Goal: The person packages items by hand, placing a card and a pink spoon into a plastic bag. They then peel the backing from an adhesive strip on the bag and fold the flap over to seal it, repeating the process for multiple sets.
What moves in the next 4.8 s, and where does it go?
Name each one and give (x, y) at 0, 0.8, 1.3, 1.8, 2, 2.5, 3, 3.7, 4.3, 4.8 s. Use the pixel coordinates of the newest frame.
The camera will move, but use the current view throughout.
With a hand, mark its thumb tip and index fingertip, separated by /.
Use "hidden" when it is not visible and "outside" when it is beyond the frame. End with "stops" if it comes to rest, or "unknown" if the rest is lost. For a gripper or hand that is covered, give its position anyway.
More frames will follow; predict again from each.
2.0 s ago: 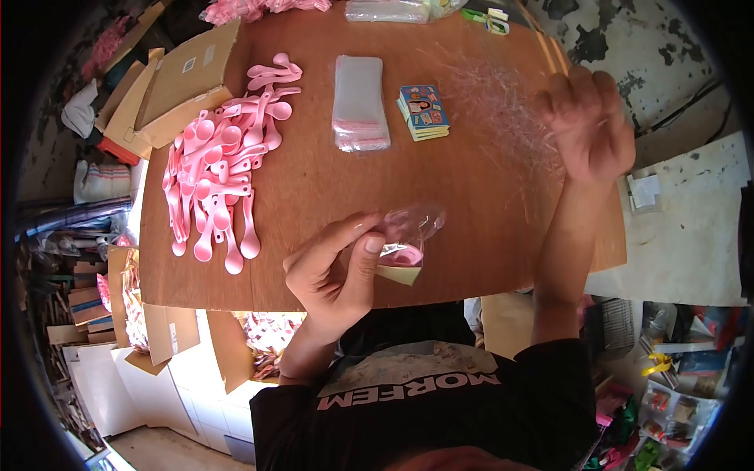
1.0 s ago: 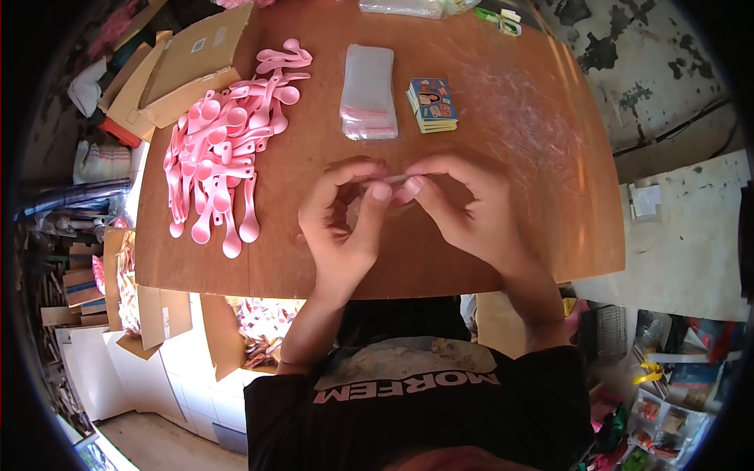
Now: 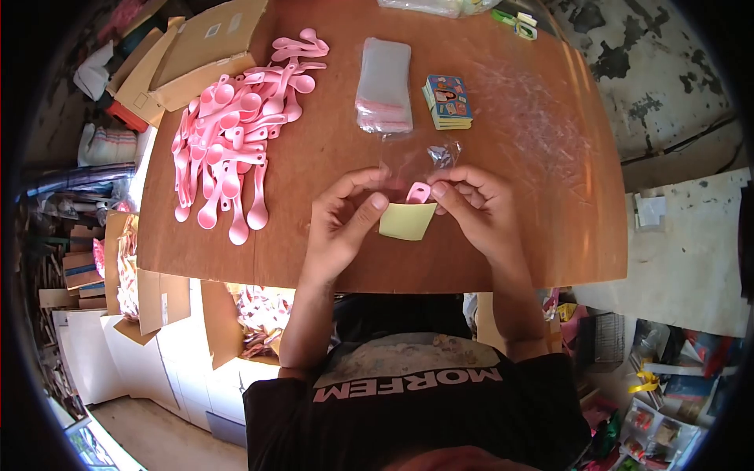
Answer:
clear bag packed with card and pink spoon: (410, 203) (407, 238) (401, 235) (392, 234) (392, 230) (222, 319) hidden hidden hidden hidden
clear plastic bag: (384, 82) (384, 82) (384, 82) (384, 82) (384, 82) (384, 82) (377, 81) (363, 228) (360, 216) (359, 216)
blue picture card with yellow back: (449, 98) (449, 98) (449, 98) (449, 98) (449, 98) (449, 98) (449, 98) (449, 98) (446, 98) (421, 180)
left hand: (390, 203)/(389, 171) (372, 206)/(377, 188) (365, 205)/(376, 196) (369, 200)/(367, 177) (376, 212)/(365, 162) (225, 324)/(217, 315) (270, 309)/(272, 299) (348, 225)/(353, 208) (353, 219)/(320, 166) (355, 210)/(320, 154)
right hand: (439, 186)/(430, 180) (442, 206)/(436, 201) (446, 212)/(426, 207) (422, 229)/(420, 205) (422, 229)/(425, 206) (439, 173)/(433, 160) (391, 100)/(391, 96) (375, 228)/(374, 221) (461, 123)/(461, 107) (460, 163)/(456, 151)

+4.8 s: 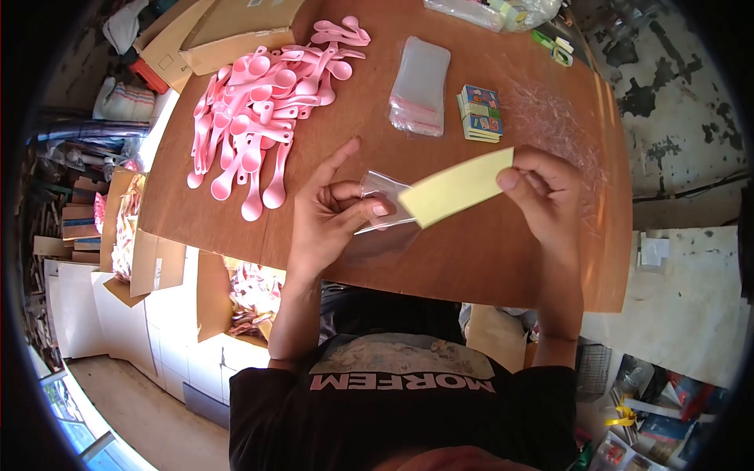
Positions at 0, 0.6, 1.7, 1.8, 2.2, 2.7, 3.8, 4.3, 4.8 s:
clear plastic bag: (386, 212) (396, 216) (394, 228) (392, 232) (390, 218) (386, 210) (245, 231) (260, 223) (305, 215)
blue picture card with yellow back: (457, 187) (435, 157) (407, 209) (401, 217) (394, 224) hidden (221, 214) (240, 205) (276, 196)
pink plastic spoon: (356, 28) (356, 28) (356, 28) (356, 28) (356, 28) (356, 28) (352, 27) (371, 57) (408, 247)
left hand: (384, 205)/(356, 143) (394, 215)/(373, 151) (401, 212)/(395, 162) (402, 210)/(396, 165) (396, 214)/(397, 185) (391, 216)/(389, 186) (222, 206)/(233, 184) (229, 196)/(249, 175) (264, 188)/(278, 163)
right hand: (499, 178)/(495, 165) (483, 145)/(480, 135) (433, 193)/(435, 179) (427, 210)/(428, 196) (419, 227)/(409, 206) (400, 229)/(395, 213) (359, 26)/(365, 22) (400, 55)/(397, 54) (444, 270)/(447, 254)

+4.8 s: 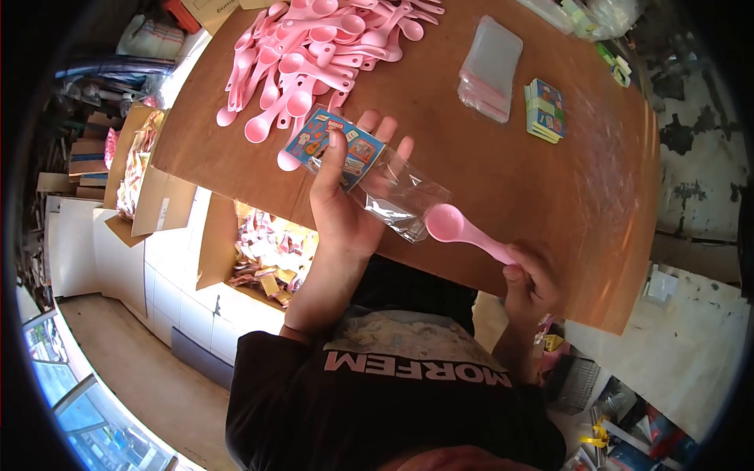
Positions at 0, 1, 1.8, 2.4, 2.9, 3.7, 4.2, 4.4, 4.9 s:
clear plastic bag: (372, 177) (390, 177) (580, 230) (534, 236) (502, 220) (490, 196) (525, 197) (530, 183) (500, 192)
blue picture card with yellow back: (335, 148) (356, 151) (575, 227) (516, 254) (483, 251) (481, 232) (513, 213) (528, 205) (494, 214)
pink plastic spoon: (469, 233) (433, 203) (579, 225) (520, 229) (504, 221) (472, 207) (506, 189) (516, 179) (490, 175)
left hand: (328, 135)/(342, 111) (384, 151)/(370, 116) (508, 205)/(542, 237) (533, 216)/(535, 199) (499, 198)/(511, 176) (479, 188)/(472, 139) (513, 177)/(514, 163) (531, 196)/(522, 147) (499, 190)/(501, 152)
right hand: (503, 265)/(510, 250) (460, 243)/(469, 227) (617, 234)/(627, 228) (563, 215)/(564, 207) (536, 191)/(549, 181) (660, 144)/(654, 133) (573, 217)/(577, 169) (544, 196)/(553, 178) (533, 192)/(530, 170)

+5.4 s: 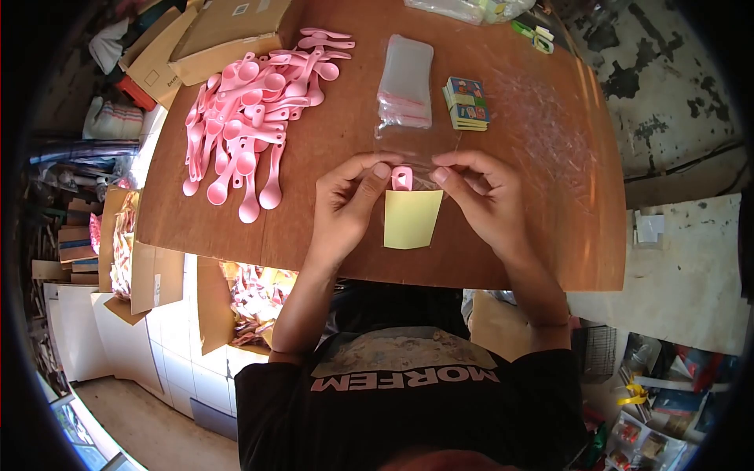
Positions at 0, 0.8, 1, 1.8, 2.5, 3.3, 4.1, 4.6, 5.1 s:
clear plastic bag: (411, 203) (408, 224) (406, 225) (203, 300) hidden hidden hidden hidden hidden
blue picture card with yellow back: (411, 219) (407, 235) (406, 235) (207, 303) hidden hidden hidden hidden hidden
clear plastic bag: (405, 80) (405, 80) (405, 80) (405, 80) (405, 80) (405, 80) (405, 80) (385, 193) (371, 202)
left hand: (383, 170)/(398, 160) (374, 184)/(393, 181) (370, 188)/(389, 186) (181, 296)/(174, 290) (276, 308)/(271, 305) (282, 306)/(274, 307) (324, 191)/(310, 176) (373, 204)/(388, 169) (372, 193)/(361, 174)
right hand: (443, 173)/(436, 161) (450, 190)/(439, 185) (449, 196)/(441, 187) (486, 44)/(481, 38) (503, 54)/(500, 53) (563, 114)/(559, 110) (410, 95)/(414, 88) (401, 194)/(398, 190) (477, 121)/(477, 114)

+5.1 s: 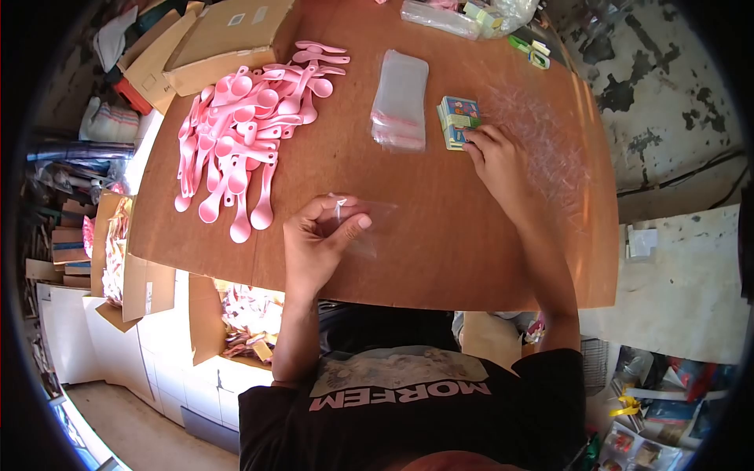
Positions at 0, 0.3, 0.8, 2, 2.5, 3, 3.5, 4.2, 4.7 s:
clear plastic bag: (363, 226) (360, 215) (378, 227) (395, 205) (356, 214) (352, 210) (367, 219) (283, 242) (279, 249)
blue picture card with yellow back: (462, 119) (468, 134) (404, 191) (399, 206) (373, 221) (364, 220) (361, 214) (247, 224) (245, 232)
left hand: (363, 219)/(353, 200) (356, 207)/(356, 197) (381, 227)/(382, 214) (390, 217)/(403, 209) (363, 211)/(352, 172) (349, 205)/(347, 177) (380, 226)/(379, 196) (240, 229)/(249, 208) (241, 238)/(247, 217)
right hand: (471, 143)/(471, 135) (491, 143)/(493, 135) (440, 174)/(439, 170) (433, 229)/(448, 201) (413, 239)/(415, 225) (400, 240)/(401, 221) (391, 237)/(398, 228) (331, 142)/(329, 133) (349, 50)/(348, 49)

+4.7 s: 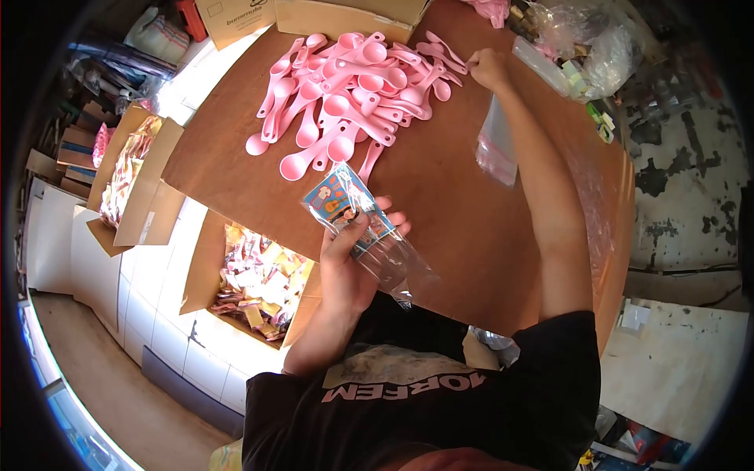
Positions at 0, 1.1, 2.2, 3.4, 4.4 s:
clear plastic bag: (370, 235) (398, 214) (477, 247) (543, 279) (550, 272)
blue picture card with yellow back: (348, 208) (370, 189) (463, 220) (529, 306) (526, 278)
pink plastic spoon: (448, 49) (529, 220) (492, 250) (539, 295) (541, 279)
left hand: (360, 218)/(367, 196) (384, 191)/(383, 167) (484, 234)/(486, 219) (547, 259)/(547, 251) (540, 265)/(543, 243)
right hand: (469, 64)/(467, 62) (547, 250)/(548, 236) (510, 274)/(527, 256) (568, 270)/(579, 263) (604, 203)/(607, 197)

